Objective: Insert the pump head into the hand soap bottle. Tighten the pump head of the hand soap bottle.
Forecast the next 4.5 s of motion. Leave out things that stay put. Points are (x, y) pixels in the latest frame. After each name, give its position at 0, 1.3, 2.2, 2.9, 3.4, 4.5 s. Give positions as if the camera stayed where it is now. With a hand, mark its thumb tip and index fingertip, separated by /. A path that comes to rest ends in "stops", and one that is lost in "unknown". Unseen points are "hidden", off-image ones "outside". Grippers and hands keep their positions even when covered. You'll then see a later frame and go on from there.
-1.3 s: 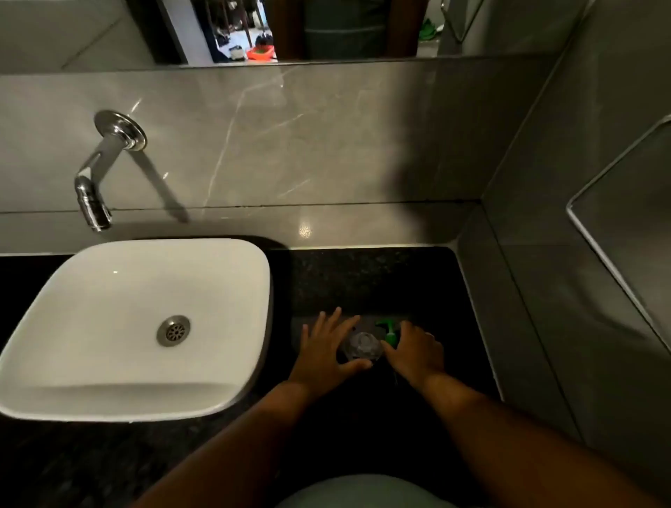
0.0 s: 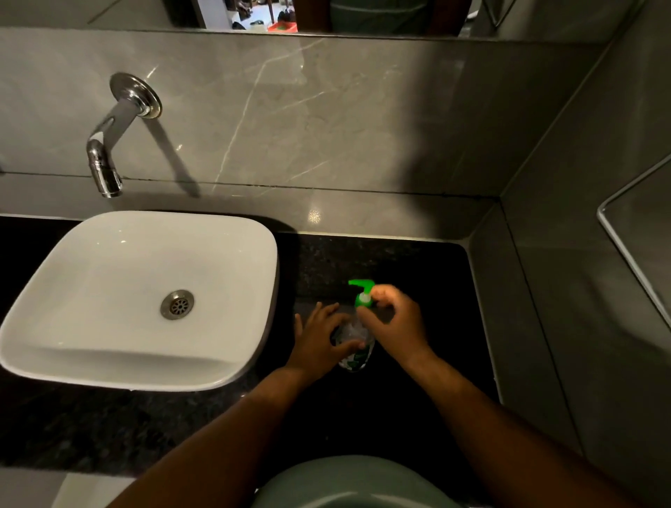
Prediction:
green pump head: (364, 292) (362, 311) (353, 314) (351, 313) (353, 305) (360, 315)
right hand: (358, 309)/(367, 295) (343, 328)/(366, 291) (346, 330)/(359, 293) (353, 328)/(352, 297) (349, 321)/(359, 297) (370, 323)/(361, 298)

